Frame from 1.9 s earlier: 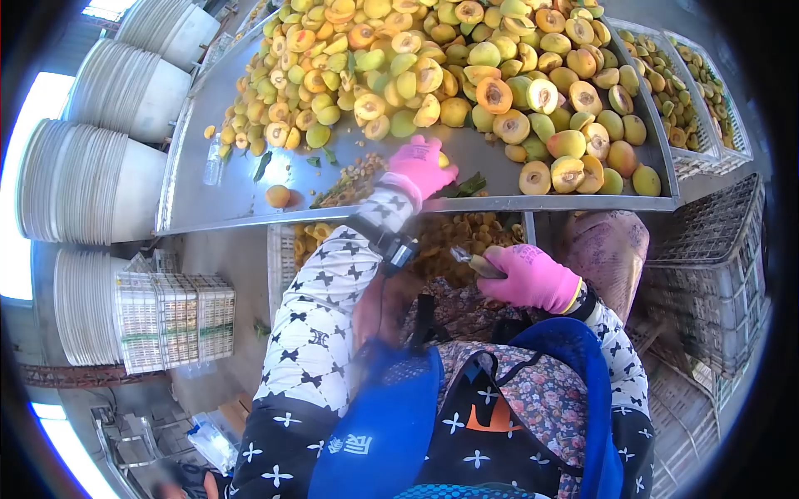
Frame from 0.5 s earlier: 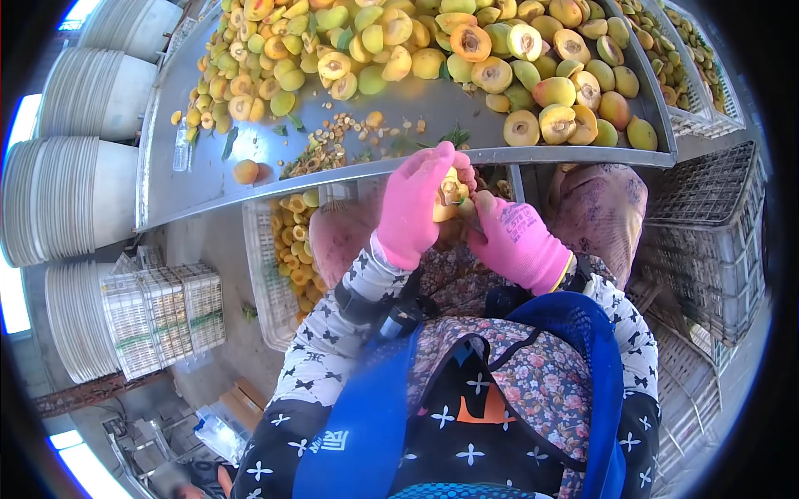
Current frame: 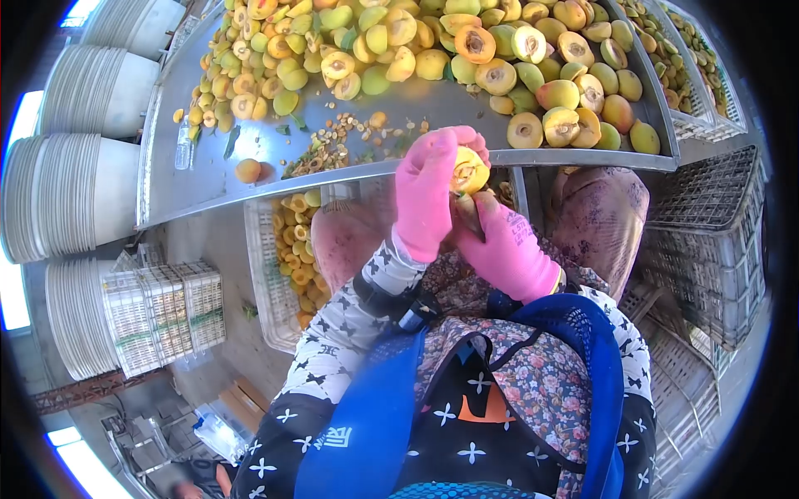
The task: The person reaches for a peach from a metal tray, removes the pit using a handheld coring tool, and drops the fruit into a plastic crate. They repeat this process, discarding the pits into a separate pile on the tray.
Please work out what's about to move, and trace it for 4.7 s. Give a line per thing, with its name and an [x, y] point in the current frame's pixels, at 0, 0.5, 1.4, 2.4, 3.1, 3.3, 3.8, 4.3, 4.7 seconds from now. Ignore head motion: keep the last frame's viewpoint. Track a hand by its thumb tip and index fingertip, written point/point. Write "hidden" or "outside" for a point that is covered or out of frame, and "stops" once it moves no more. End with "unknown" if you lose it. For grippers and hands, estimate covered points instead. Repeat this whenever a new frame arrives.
metal coring tool with wooden handle: [467, 208] [470, 207] [467, 214] [449, 236] [472, 254] [456, 244] [462, 215] [469, 202] [489, 186]
yellow peach half: [466, 171] [460, 174] [447, 191] [441, 202] [291, 254] hidden hidden hidden hidden
yellow peach half: [337, 66] [337, 66] [337, 66] [337, 66] [337, 66] [337, 66] [337, 66] [359, 81] [385, 100]
left hand: [444, 133]/[475, 142] [421, 132]/[462, 139] [416, 146]/[450, 158] [403, 154]/[450, 177] [283, 212]/[299, 204] [282, 142]/[292, 140] [359, 97]/[342, 104] [372, 72]/[358, 75] [376, 107]/[385, 83]
right hand: [456, 233]/[468, 216] [461, 237]/[470, 213] [466, 230]/[476, 212] [442, 262]/[450, 251] [470, 271]/[478, 252] [460, 259]/[470, 241] [463, 236]/[474, 221] [464, 225]/[475, 211] [475, 213]/[482, 187]

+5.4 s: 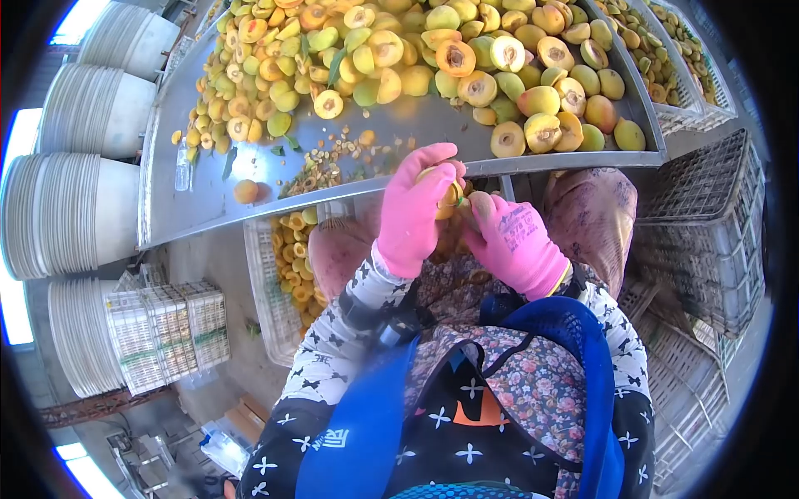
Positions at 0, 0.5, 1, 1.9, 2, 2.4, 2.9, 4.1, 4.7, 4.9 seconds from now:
metal coring tool with wooden handle: [467, 210] [465, 222] [458, 266] [455, 214] [459, 216] [452, 223] [452, 224] [433, 266] [456, 243] [442, 247]
yellow peach half: [442, 192] [459, 191] [280, 269] hidden hidden hidden hidden hidden hidden hidden
yellow peach half: [328, 105] [328, 105] [328, 105] [425, 196] [432, 199] [439, 202] [442, 201] [403, 226] [299, 236] hidden
left hand: [442, 168]/[448, 151] [440, 154]/[469, 172] [276, 201]/[291, 199] [418, 170]/[438, 161] [434, 180]/[441, 167] [434, 179]/[442, 170] [434, 175]/[441, 170] [360, 184]/[411, 199] [298, 218]/[302, 207] [281, 180]/[284, 172]
right hand: [464, 229]/[472, 214] [457, 256]/[455, 253] [462, 284]/[473, 274] [452, 228]/[456, 208] [458, 231]/[460, 213] [454, 246]/[461, 227] [450, 245]/[460, 228] [441, 303]/[440, 300] [457, 267]/[468, 255] [445, 263]/[460, 251]

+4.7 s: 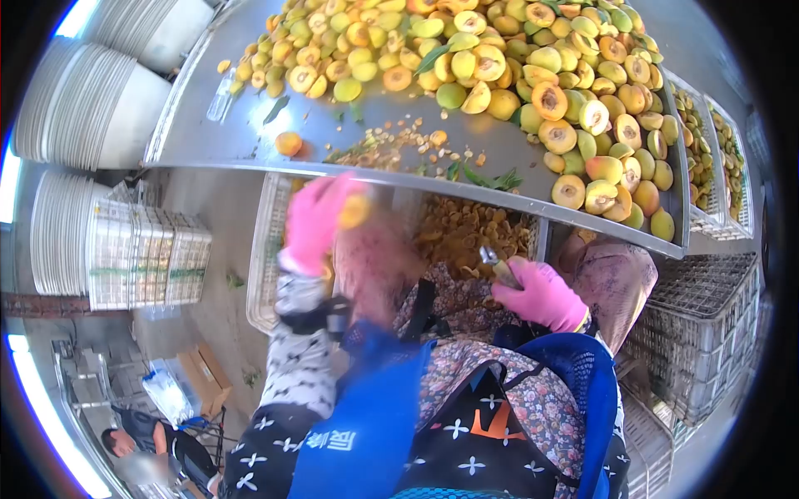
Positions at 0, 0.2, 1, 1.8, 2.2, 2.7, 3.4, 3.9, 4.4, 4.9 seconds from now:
metal coring tool with wooden handle: [501, 268] [486, 267] [528, 234] [542, 230] [532, 234] [525, 245] [486, 265] [480, 283] [522, 239] [525, 227]
large orange peach half: [548, 101] [548, 101] [500, 159] [526, 205] [524, 212] [540, 212] [488, 231] [332, 242] hidden hidden
left hand: [361, 192]/[365, 182] [355, 147]/[355, 139] [499, 162]/[500, 126] [539, 217]/[537, 173] [530, 196]/[533, 177] [539, 169]/[548, 189] [471, 189]/[493, 206] [358, 201]/[363, 197] [456, 79]/[434, 57] [517, 200]/[528, 179]
right hand: [495, 290]/[506, 282] [486, 283]/[500, 276] [516, 254]/[527, 249] [535, 242]/[548, 223] [525, 252]/[537, 240] [513, 269]/[516, 266] [483, 303]/[483, 301] [480, 302]/[490, 287] [519, 259]/[531, 251] [513, 245]/[529, 225]

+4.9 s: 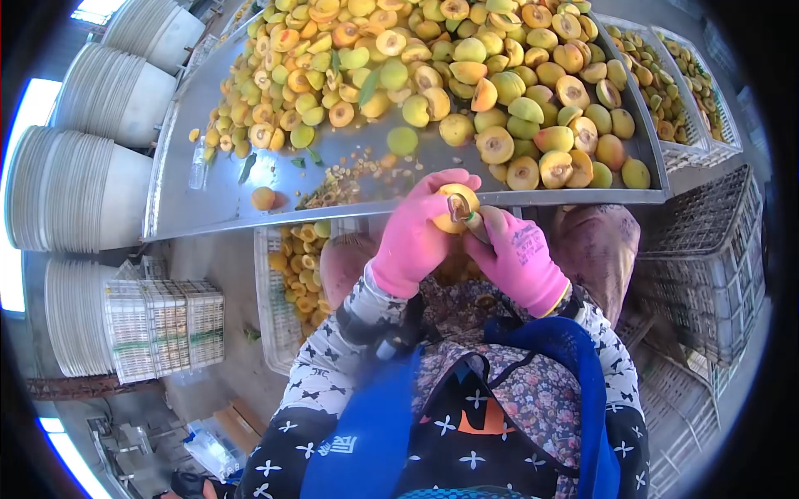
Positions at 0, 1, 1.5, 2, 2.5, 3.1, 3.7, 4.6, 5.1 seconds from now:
metal coring tool with wooden handle: [474, 223] [458, 255] [470, 279] [476, 242] [460, 225] [470, 242] [465, 255] [460, 271] [446, 274]
yellow peach half: [454, 207] [451, 226] [317, 270] hidden hidden hidden hidden hidden hidden
yellow-orange peach half: hidden hidden hidden hidden [435, 193] [448, 231] [454, 227] [443, 244] [431, 239]
left hand: [450, 201]/[461, 177] [430, 192]/[454, 198] [313, 240]/[333, 238] [348, 111]/[334, 117] [416, 170]/[441, 162] [456, 207]/[467, 213] [422, 186]/[455, 201] [430, 194]/[457, 224] [403, 209]/[436, 218]
right hand: [467, 243]/[478, 220] [452, 275]/[458, 266] [474, 296]/[486, 282] [479, 257]/[493, 245] [452, 244]/[462, 219] [474, 258]/[481, 243] [453, 279]/[455, 270] [456, 299]/[457, 297] [441, 301]/[440, 296]

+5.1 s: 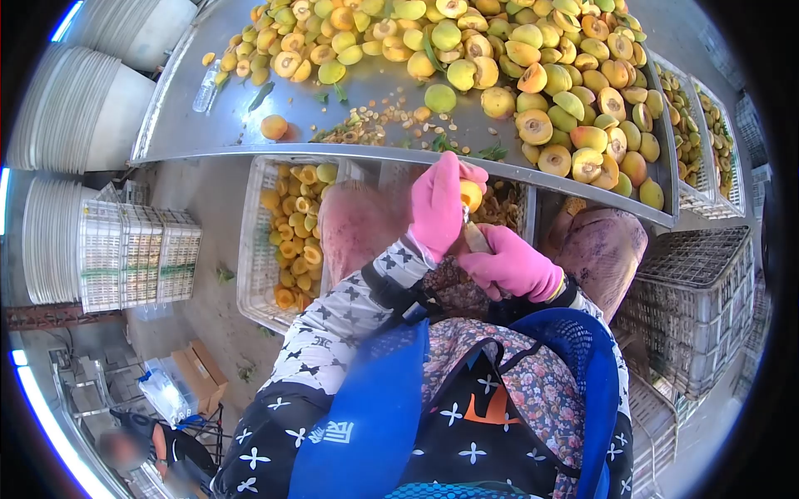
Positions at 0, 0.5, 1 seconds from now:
metal coring tool with wooden handle: [473, 236] [473, 270] [510, 205]
left hand: [448, 157]/[474, 177] [344, 160]/[347, 153] [458, 95]/[449, 80]
right hand: [464, 262]/[460, 257] [471, 284]/[482, 273] [505, 227]/[514, 212]

